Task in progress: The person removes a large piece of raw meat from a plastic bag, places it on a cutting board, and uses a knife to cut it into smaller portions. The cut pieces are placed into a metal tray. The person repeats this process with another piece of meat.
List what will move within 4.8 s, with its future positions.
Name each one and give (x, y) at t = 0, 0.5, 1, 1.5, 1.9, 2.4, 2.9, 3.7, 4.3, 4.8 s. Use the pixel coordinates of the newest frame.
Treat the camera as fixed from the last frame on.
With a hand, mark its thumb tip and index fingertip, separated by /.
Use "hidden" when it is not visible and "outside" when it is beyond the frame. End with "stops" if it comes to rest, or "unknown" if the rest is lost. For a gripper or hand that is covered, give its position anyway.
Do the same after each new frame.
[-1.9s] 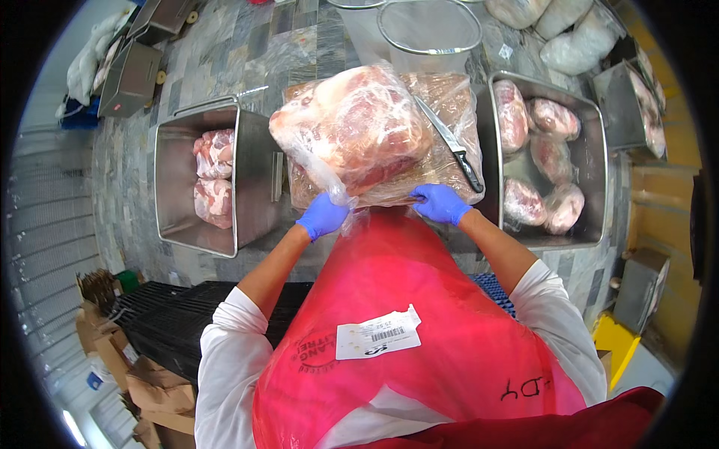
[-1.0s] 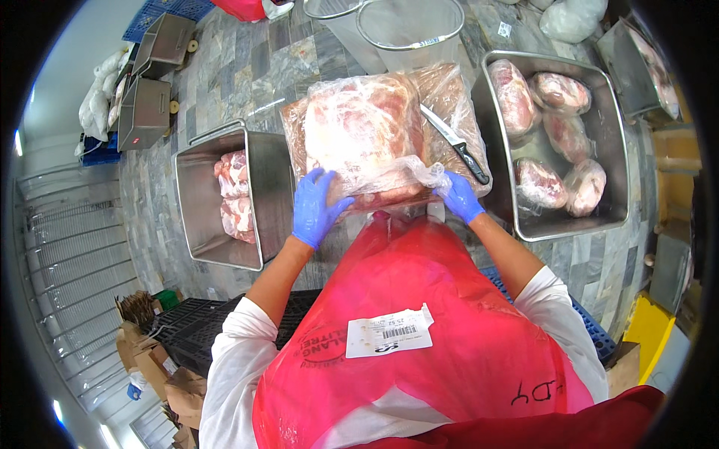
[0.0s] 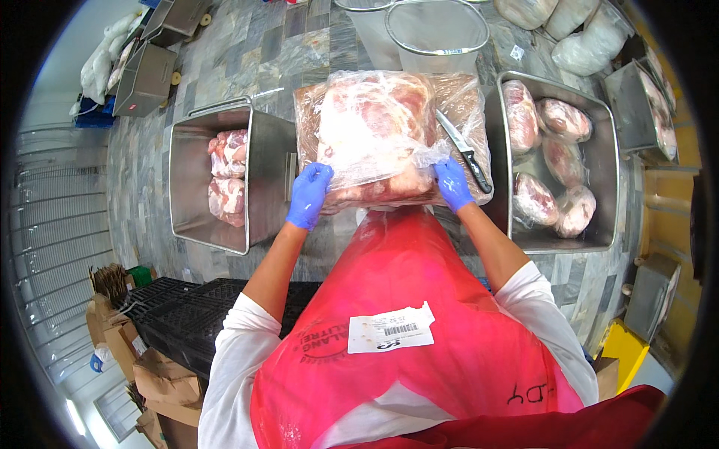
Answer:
large cut of raw pork: (374, 135) (375, 133) (385, 152) (376, 142) (384, 133) (386, 144) stops
clear plastic bag: (376, 148) (363, 151) (307, 97) (294, 160) (308, 182) (383, 178) (377, 158) (350, 170) (366, 179) (376, 193)
left hand: (329, 170)/(331, 175) (295, 162)/(300, 167) (370, 116)/(360, 93) (232, 185)/(236, 177) (252, 202)/(263, 201) (360, 125)/(356, 103) (303, 116)/(293, 115) (292, 149)/(304, 144) (325, 158)/(327, 158) (332, 183)/(329, 177)
right hand: (437, 159)/(429, 157) (425, 146)/(420, 139) (298, 81)/(296, 71) (410, 133)/(415, 103) (395, 200)/(396, 194) (432, 234)/(434, 235) (454, 223)/(459, 224) (418, 166)/(416, 158) (415, 170)/(411, 166) (459, 192)/(452, 171)

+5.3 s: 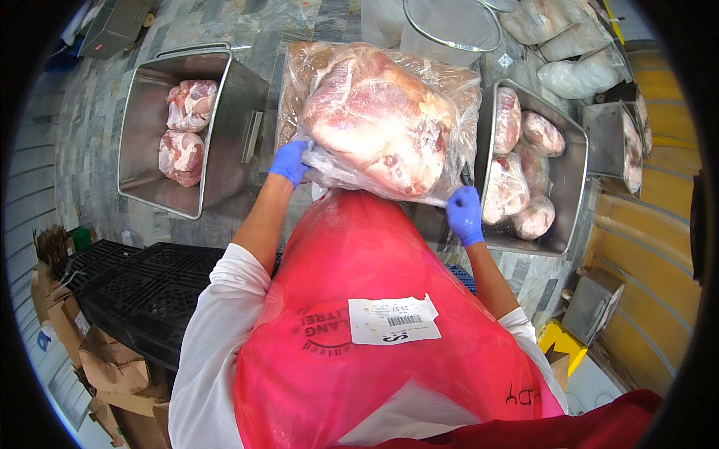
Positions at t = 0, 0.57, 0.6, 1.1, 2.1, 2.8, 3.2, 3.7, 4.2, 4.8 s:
large cut of raw pork: (376, 121) (380, 120) (379, 120) (367, 103) (352, 87) (355, 85) (355, 85) (355, 85) (356, 88) (364, 113)
clear plastic bag: (362, 172) (369, 171) (368, 172) (361, 146) (294, 178) (280, 159) (296, 171) (330, 166) (324, 166) (309, 190)
white and blue label: hidden hidden hidden hidden (362, 70) (357, 69) (305, 132) hidden hidden hidden
left hand: (309, 139)/(315, 135) (319, 151)/(321, 153) (319, 154)/(322, 156) (276, 100)/(285, 100) (261, 203)/(270, 196) (248, 187)/(252, 172) (278, 192)/(279, 171) (310, 160)/(306, 138) (315, 147)/(323, 146) (300, 176)/(305, 159)
right hand: (455, 197)/(453, 197) (436, 153)/(425, 150) (436, 154)/(425, 151) (439, 159)/(434, 164) (370, 91)/(380, 64) (376, 82)/(375, 75) (329, 128)/(333, 127) (353, 146)/(345, 147) (374, 150)/(380, 135) (397, 170)/(428, 123)

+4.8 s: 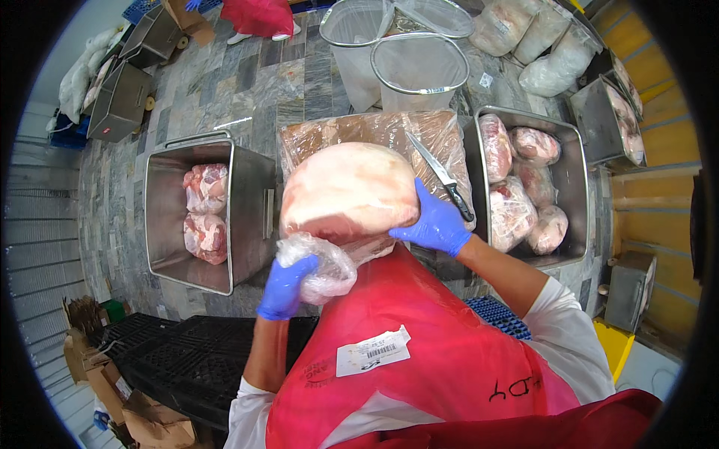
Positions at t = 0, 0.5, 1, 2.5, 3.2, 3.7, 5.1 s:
large cut of raw pork: (351, 193) (344, 150) (353, 154) (357, 165) (353, 166) (354, 165) (378, 153)
clear plastic bag: (320, 265) (282, 259) (228, 272) (283, 185) (328, 228) (338, 230) (354, 211)
left hand: (310, 255)/(312, 239) (255, 279)/(242, 241) (189, 320)/(178, 299) (218, 181)/(214, 179) (308, 224)/(307, 223) (306, 209)/(319, 208) (318, 180)/(321, 173)
right hand: (396, 232)/(417, 179) (370, 109)/(374, 92) (349, 179)/(330, 163) (429, 190)/(429, 187) (402, 216)/(401, 210) (425, 208)/(422, 205) (441, 189)/(441, 190)

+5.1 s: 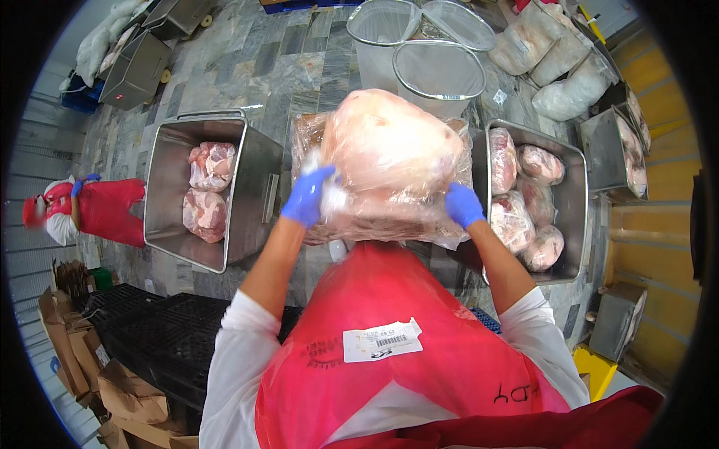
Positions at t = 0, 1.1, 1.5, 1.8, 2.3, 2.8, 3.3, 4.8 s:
large cut of raw pork: (391, 148) (374, 152) (375, 149) (377, 150) (370, 172) (348, 164) (402, 146) (420, 153)
clear plastic bag: (359, 202) (288, 203) (279, 157) (315, 183) (309, 219) (308, 197) (265, 191) (389, 142)
left hand: (330, 166)/(333, 160) (261, 198)/(262, 192) (256, 149)/(266, 142) (321, 159)/(329, 163) (307, 208)/(315, 200) (295, 182)/(304, 172) (203, 191)/(206, 174) (407, 169)/(402, 157)
right hand: (445, 194)/(446, 194) (400, 192)/(401, 175) (397, 194)/(415, 156) (398, 196)/(417, 156) (401, 206)/(426, 183) (402, 178)/(404, 173) (455, 155)/(459, 148) (402, 152)/(401, 146)

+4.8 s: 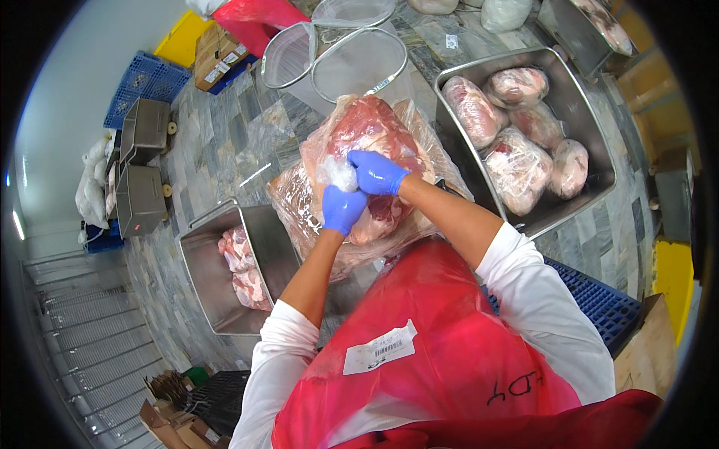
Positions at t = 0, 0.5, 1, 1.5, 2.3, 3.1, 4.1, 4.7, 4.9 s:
large cut of raw pork: (372, 163) (374, 168) (364, 172) (363, 179) (367, 177) (361, 178) (353, 173) stops
clear plastic bag: (338, 172) (344, 193) (341, 216) (308, 185) (330, 181) (349, 176) (335, 178) (340, 169) (341, 167)
black-handled knife: (440, 185) (440, 185) (440, 185) (440, 185) (461, 199) (453, 182) (445, 217) (445, 203) (431, 186)
left hand: (367, 185)/(360, 176) (365, 208)/(357, 198) (354, 232)/(346, 212) (332, 197)/(328, 188) (351, 191)/(343, 183) (363, 190)/(357, 182) (356, 186)/(352, 178) (361, 177)/(356, 165) (361, 175)/(360, 172)
right hand: (353, 174)/(351, 168) (381, 154)/(374, 135) (294, 210)/(295, 207) (409, 172)/(405, 167) (480, 218)/(482, 202) (490, 195)/(480, 178) (462, 251)/(461, 228) (484, 241)/(477, 216) (467, 213)/(459, 192)

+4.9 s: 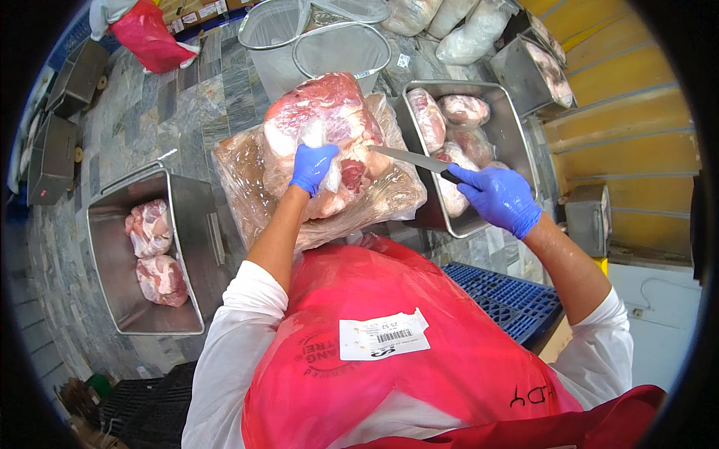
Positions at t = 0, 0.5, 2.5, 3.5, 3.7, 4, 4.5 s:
clear plastic bag: (316, 136) (319, 141) (319, 138) (306, 131) (311, 128) (315, 130) (323, 121)
black-handled knife: (427, 164) (410, 139) (423, 133) (420, 186) (427, 169) (412, 138) (396, 180)
left hand: (336, 148)/(332, 146) (338, 156)/(335, 151) (330, 155)/(321, 140) (326, 143)/(325, 134) (332, 141)/(330, 127) (337, 143)/(336, 128) (338, 139)/(340, 139)
right hand: (462, 189)/(454, 172) (442, 150)/(435, 143) (441, 144)/(439, 140) (442, 222)/(438, 202) (451, 202)/(446, 184) (433, 159)/(430, 151) (414, 215)/(413, 192)

